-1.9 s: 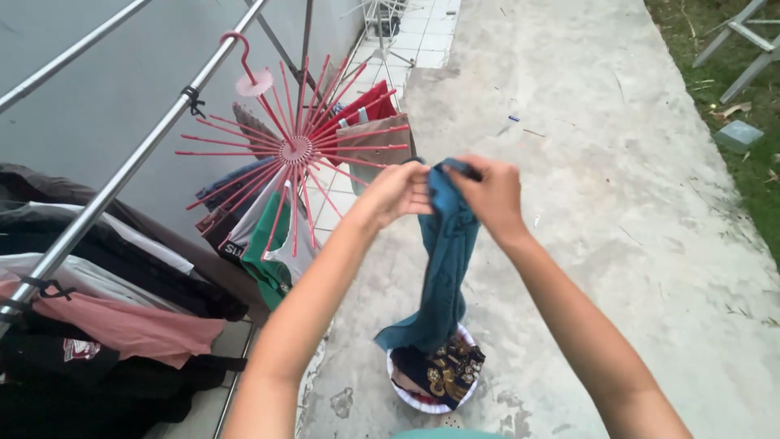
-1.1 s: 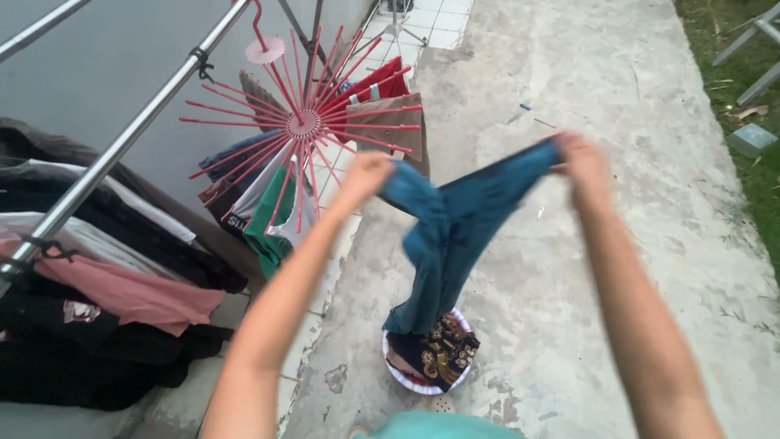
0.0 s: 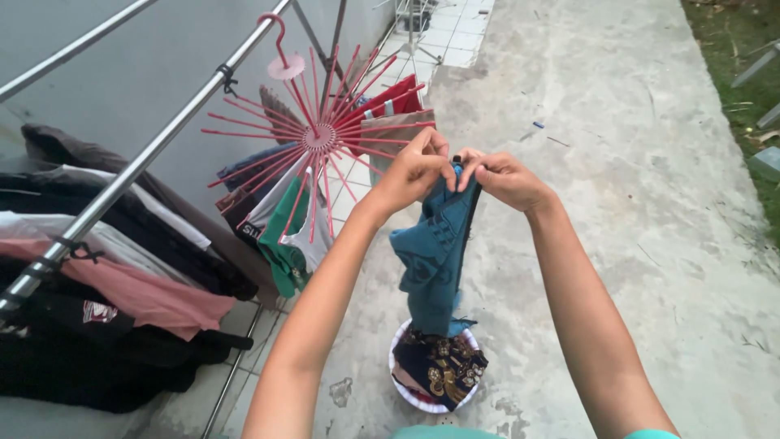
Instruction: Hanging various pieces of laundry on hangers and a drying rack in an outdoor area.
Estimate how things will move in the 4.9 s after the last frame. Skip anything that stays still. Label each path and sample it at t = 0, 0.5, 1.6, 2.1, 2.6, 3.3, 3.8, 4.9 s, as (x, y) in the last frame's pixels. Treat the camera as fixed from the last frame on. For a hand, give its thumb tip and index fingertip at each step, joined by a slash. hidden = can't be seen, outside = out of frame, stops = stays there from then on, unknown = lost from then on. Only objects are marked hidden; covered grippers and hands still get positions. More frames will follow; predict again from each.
teal patterned towel: (439, 250) (448, 235) (465, 178) (424, 154) (371, 199) (338, 255) (294, 289) (226, 376)
left hand: (441, 176)/(450, 184) (450, 252)/(446, 230) (379, 151)/(382, 127) (309, 46)/(305, 23) (251, 102)/(244, 100) (259, 203)/(267, 190) (224, 271)/(229, 255) (138, 417)/(147, 395)
right hand: (475, 172)/(464, 189) (469, 151)/(463, 161) (582, 52)/(571, 61) (556, 10)/(555, 12) (422, 141)/(419, 103) (365, 213)/(348, 175) (314, 250)/(286, 226) (272, 282)/(256, 287)

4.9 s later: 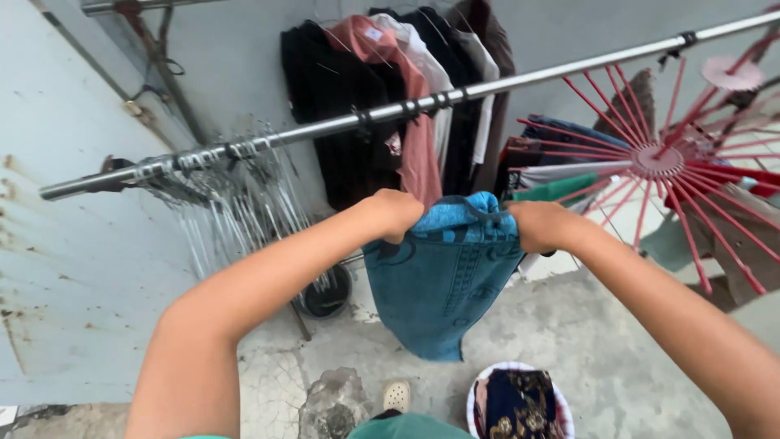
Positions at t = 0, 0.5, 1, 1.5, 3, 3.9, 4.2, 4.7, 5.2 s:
teal patterned towel: (439, 268) (430, 247) (431, 260) (414, 266) (397, 283) outside outside outside outside
thin wire hanger: hidden hidden hidden hidden (316, 304) outside outside outside outside
left hand: (384, 235)/(396, 228) (381, 233)/(394, 217) (420, 228)/(425, 218) (328, 170)/(321, 168) (331, 279)/(328, 269) outside outside outside outside
right hand: (528, 244)/(511, 234) (500, 244)/(457, 208) (476, 220)/(448, 227) (409, 255)/(402, 237) (371, 293)/(363, 277) outside outside outside outside

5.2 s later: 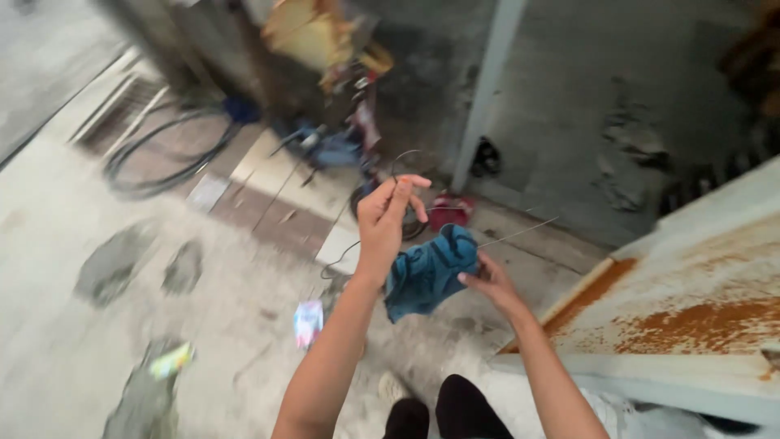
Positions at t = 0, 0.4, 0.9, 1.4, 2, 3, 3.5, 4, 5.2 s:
teal patterned towel: (429, 271) (479, 182) (552, 121) (580, 101) (586, 134) (573, 127) (582, 139) (591, 104) (577, 117)
thin wire hanger: (427, 226) (495, 125) (557, 75) (613, 72) (638, 101) (615, 107) (624, 93) (626, 83) (652, 8)
left hand: (404, 180)/(425, 184) (489, 81)/(500, 90) (563, 21)/(573, 39) (551, 86)/(541, 71) (578, 68)/(585, 74) (587, 55)/(585, 50) (658, 73)/(661, 35) (680, 24)/(674, 48) outside
right hand: (460, 276)/(459, 254) (530, 173)/(538, 181) (599, 122)/(611, 119) (644, 87)/(651, 103) (674, 148)/(676, 162) (634, 172)/(629, 187) (646, 131)/(638, 138) (547, 116)/(571, 113) (571, 161)/(587, 167)

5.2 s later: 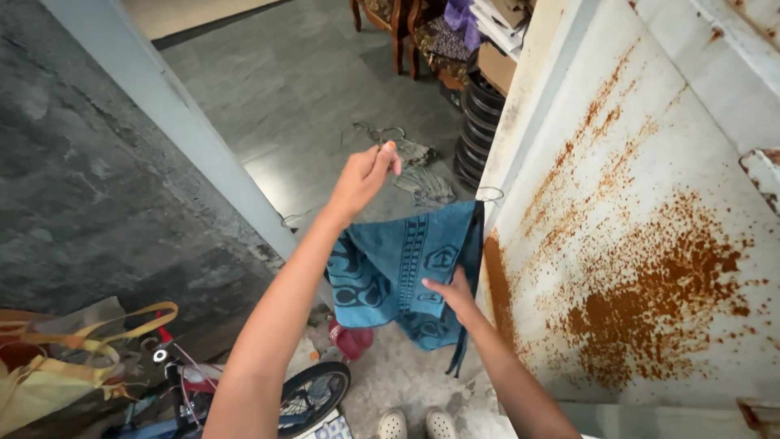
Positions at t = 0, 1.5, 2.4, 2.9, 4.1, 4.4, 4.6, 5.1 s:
teal patterned towel: (405, 268) (385, 266) (365, 271) (416, 280) (394, 297) (419, 314) (435, 308) (446, 291)
thin wire hanger: (390, 189) (353, 218) (340, 261) (338, 247) (383, 238) (424, 252) (441, 249) (486, 257)
left hand: (389, 145)/(392, 172) (338, 153)/(351, 178) (346, 235)/(338, 237) (330, 219)/(323, 220) (381, 218)/(376, 200) (337, 261)/(333, 259) (391, 257)/(384, 248) (406, 240)/(400, 246)
right hand: (424, 281)/(434, 265) (395, 272)/(414, 232) (360, 226)/(370, 208) (495, 267)/(508, 258) (382, 227)/(381, 215) (417, 221)/(423, 233) (443, 220)/(443, 235) (497, 230)/(491, 236)

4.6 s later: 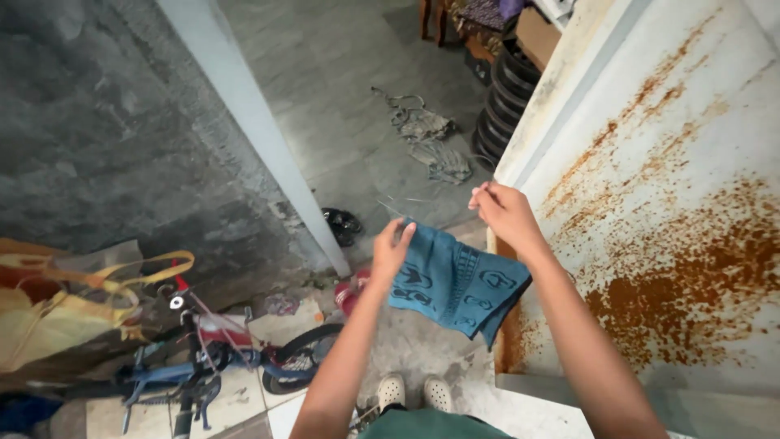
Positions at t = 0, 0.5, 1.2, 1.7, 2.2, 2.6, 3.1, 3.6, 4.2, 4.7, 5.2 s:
teal patterned towel: (456, 280) (468, 265) (427, 265) (423, 272) (421, 267) (434, 274) (434, 271) (431, 254) (434, 250) (419, 261) (412, 257)
thin wire hanger: (469, 222) (514, 235) (498, 231) (479, 238) (477, 239) (486, 226) (483, 195) (458, 189) (448, 193) (434, 198) (432, 198)
left hand: (413, 227)/(406, 217) (431, 211)/(424, 216) (397, 219)/(394, 222) (379, 206)/(362, 195) (354, 212)/(338, 209) (400, 220)/(388, 215) (415, 212)/(385, 229) (366, 209)/(347, 231) (362, 205)/(339, 229) (352, 213)/(329, 235) (364, 204)/(337, 225)
right hand: (476, 192)/(472, 208) (528, 208)/(521, 214) (514, 209)/(502, 218) (496, 216)/(484, 224) (491, 210)/(480, 220) (486, 192)/(477, 200) (542, 226)/(542, 224) (510, 196)/(506, 200) (518, 184)/(515, 182) (502, 189)/(504, 192) (438, 188)/(449, 177)

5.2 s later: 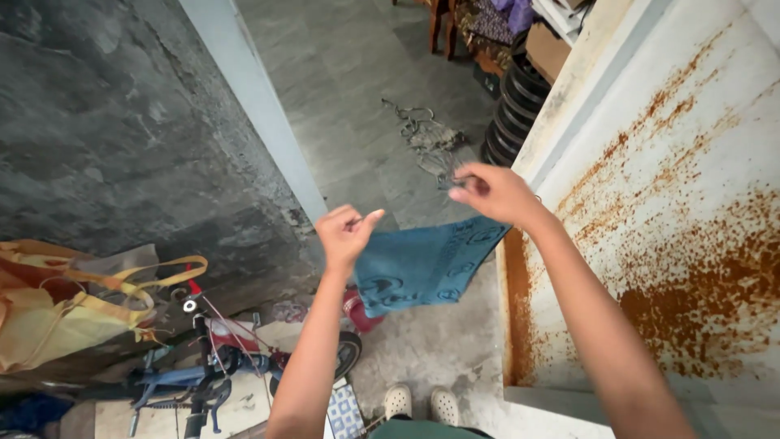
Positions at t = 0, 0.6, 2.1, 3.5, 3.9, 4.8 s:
teal patterned towel: (424, 263) (426, 254) outside outside outside outside
thin wire hanger: (445, 205) (439, 208) outside outside outside outside
left hand: (377, 210)/(351, 230) (369, 217)/(351, 200) outside outside outside outside
right hand: (451, 195)/(461, 185) (430, 190)/(429, 192) outside outside outside outside

